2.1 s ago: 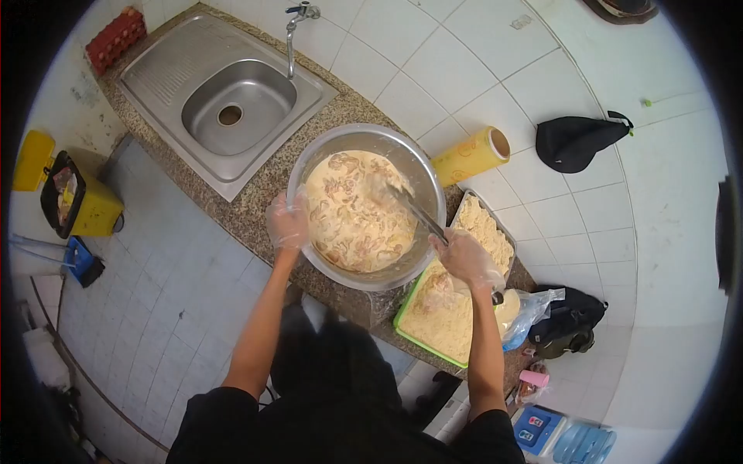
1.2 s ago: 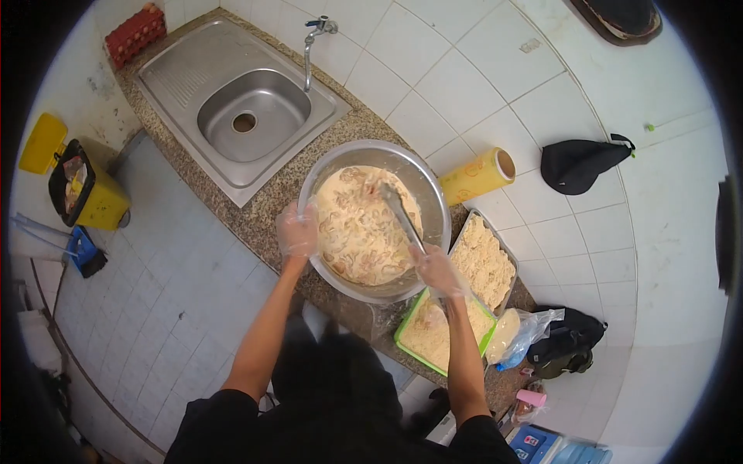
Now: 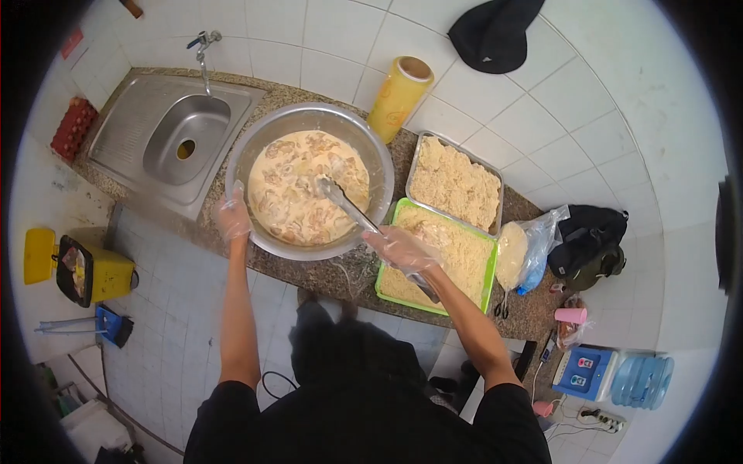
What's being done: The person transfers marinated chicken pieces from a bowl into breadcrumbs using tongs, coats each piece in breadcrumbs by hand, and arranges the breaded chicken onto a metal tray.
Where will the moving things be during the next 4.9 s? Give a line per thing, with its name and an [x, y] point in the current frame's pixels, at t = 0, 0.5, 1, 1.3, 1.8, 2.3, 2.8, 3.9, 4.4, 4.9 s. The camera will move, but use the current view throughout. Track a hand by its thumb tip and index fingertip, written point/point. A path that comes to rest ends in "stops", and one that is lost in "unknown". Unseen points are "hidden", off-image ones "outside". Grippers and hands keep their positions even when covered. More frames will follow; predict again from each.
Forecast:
metal tongs: [376, 233] [489, 253] [488, 276] [397, 210] [377, 152] [364, 203] [380, 189] [341, 235] [360, 215] [337, 228]
chicken piece: [318, 186] [432, 202] [452, 253] stops
right hand: [366, 236]/[373, 248] [491, 272]/[493, 280] [492, 303]/[504, 303] [398, 225]/[418, 226] [374, 156]/[386, 162] [364, 220]/[392, 217] [380, 198]/[397, 201] [358, 246]/[374, 235] [356, 222]/[373, 227] [337, 236]/[353, 235]

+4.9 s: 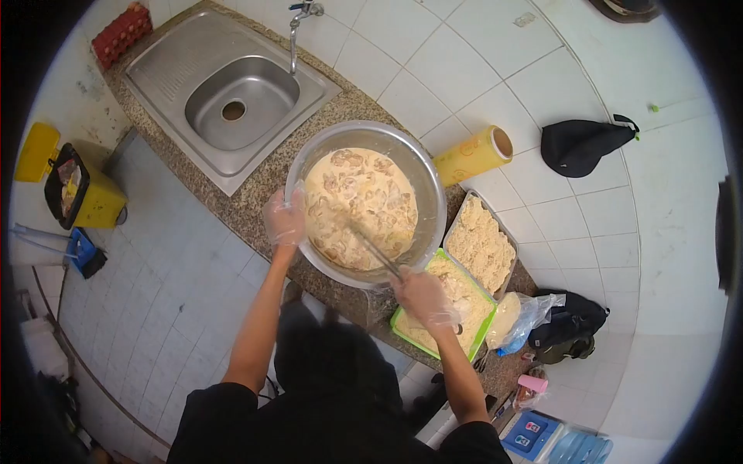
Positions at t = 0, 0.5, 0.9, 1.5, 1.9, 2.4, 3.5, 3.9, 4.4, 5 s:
metal tongs: [390, 266] [435, 266] [516, 319] [514, 359] [409, 247] [402, 234] stops
chicken piece: hidden [392, 213] [487, 263] [475, 330] stops
left hand: [298, 191]/[295, 191] [295, 193]/[288, 195] [293, 289]/[290, 291] [415, 334]/[413, 332] [437, 341]/[432, 333] [449, 356]/[440, 351] [445, 344]/[437, 342] [450, 348]/[445, 346] [443, 337]/[444, 325] [447, 342]/[437, 339]
right hand: [392, 276]/[404, 277] [438, 283]/[446, 286] [516, 334]/[519, 339] [513, 372]/[521, 369] [425, 270]/[443, 241] [463, 354]/[470, 352] [481, 333]/[486, 320] [451, 340]/[464, 332] [470, 331]/[472, 332] [480, 333]/[477, 336]

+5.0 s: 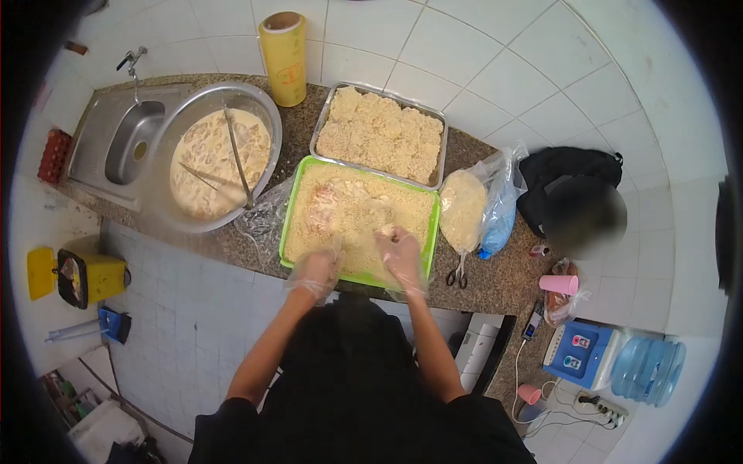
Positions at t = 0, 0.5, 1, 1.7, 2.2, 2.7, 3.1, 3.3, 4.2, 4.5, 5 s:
chicken piece: [388, 230] [401, 222] [404, 219] [412, 221] [404, 221] [402, 216] [411, 211] [416, 209] [408, 181] [429, 117] [430, 127]
left hand: [342, 258]/[332, 259] [368, 266]/[364, 262] [394, 249]/[393, 227] [363, 251]/[357, 238] [390, 260]/[392, 251] [401, 236]/[399, 219] [410, 229]/[401, 201] [399, 248]/[394, 218] [350, 237]/[344, 234] [350, 237]/[345, 229] [363, 235]/[351, 233]
right hand: [379, 234]/[387, 239] [383, 256]/[399, 249] [422, 233]/[422, 219] [406, 227]/[419, 221] [386, 248]/[402, 250] [421, 220]/[423, 209] [420, 215]/[424, 207] [402, 218]/[413, 212] [407, 186]/[411, 175] [433, 120]/[434, 109] [398, 232]/[399, 229]

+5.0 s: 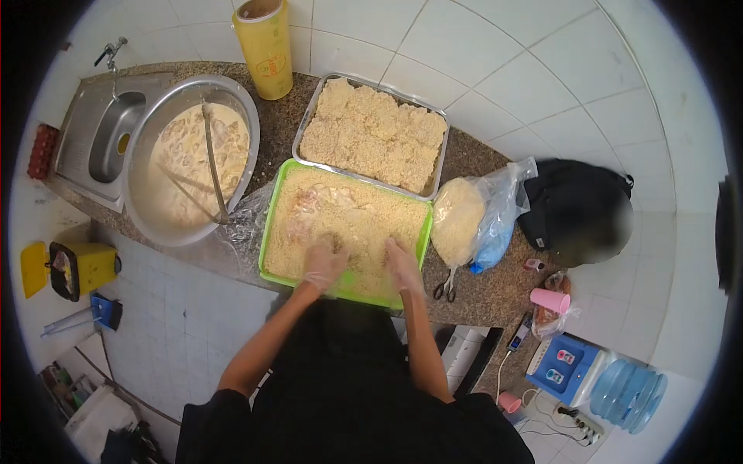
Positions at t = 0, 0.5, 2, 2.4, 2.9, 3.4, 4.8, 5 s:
chicken piece: [359, 220] [388, 228] [374, 226] [364, 233] [363, 231] hidden [365, 236] [367, 232]
left hand: [348, 248]/[334, 244] [347, 268]/[334, 256] [335, 256]/[328, 258] [362, 273]/[353, 268] [374, 261]/[370, 237] [381, 242]/[382, 209] [353, 258]/[349, 247] [348, 260]/[346, 253]
right hand: [385, 245]/[387, 239] [369, 240]/[388, 230] [369, 238]/[384, 224] [368, 259]/[387, 235] [394, 235]/[401, 220] [409, 229]/[412, 220] [370, 250]/[375, 239] [352, 237]/[366, 224]

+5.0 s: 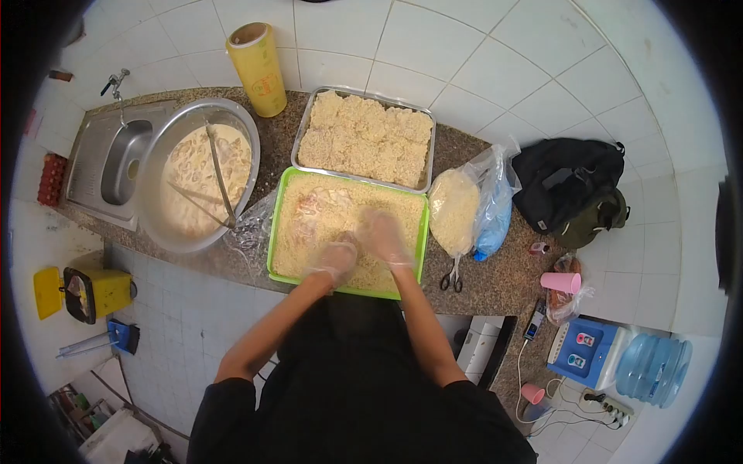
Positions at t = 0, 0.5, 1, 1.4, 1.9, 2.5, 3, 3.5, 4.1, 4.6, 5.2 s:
chicken piece: [368, 230] [363, 240] [370, 217] [395, 112] [416, 127] stops
chicken piece: [332, 201] [332, 201] [332, 201] [332, 201] [332, 201] [336, 207] [343, 209] [369, 206] [365, 222] [380, 226] [366, 226]
left hand: [350, 254]/[349, 249] [310, 246]/[304, 244] [322, 247]/[314, 248] [335, 244]/[327, 248] [365, 262]/[358, 258] [322, 254]/[313, 240] [336, 265]/[327, 251] [349, 271]/[345, 245] [366, 239]/[367, 218] [371, 247]/[366, 226] [363, 272]/[349, 266]
right hand: [353, 232]/[365, 221] [365, 246]/[371, 237] [372, 219]/[370, 211] [394, 121]/[391, 115] [378, 248]/[388, 240] [331, 215]/[333, 212] [336, 207]/[355, 203] [361, 214]/[380, 206] [390, 230]/[397, 220] [381, 217]/[395, 213] [371, 253]/[389, 227]

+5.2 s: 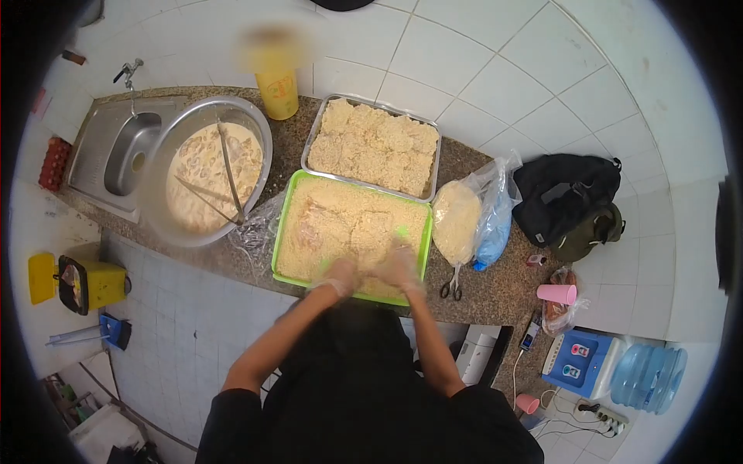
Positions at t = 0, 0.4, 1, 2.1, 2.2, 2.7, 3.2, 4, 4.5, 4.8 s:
chicken piece: [371, 231] [376, 224] [367, 231] [377, 113] [386, 123] stops
chicken piece: [320, 217] [320, 217] [320, 217] hidden hidden hidden [348, 218] [363, 237] [359, 239] [357, 232]
left hand: [366, 277]/[352, 270] [368, 256]/[368, 243] [367, 266]/[366, 251] [391, 118]/[388, 100] [398, 125]/[392, 103] [310, 185]/[307, 177] [341, 268]/[335, 244] [362, 255]/[364, 244] [355, 254]/[359, 237] [339, 268]/[341, 250]
right hand: [375, 258]/[394, 233] [386, 238]/[393, 220] [367, 233]/[383, 229] [383, 171]/[388, 154] [388, 209]/[396, 192] [351, 229]/[358, 214] [350, 227]/[349, 210] [369, 242]/[376, 239] [362, 236]/[367, 237] [359, 236]/[371, 225]

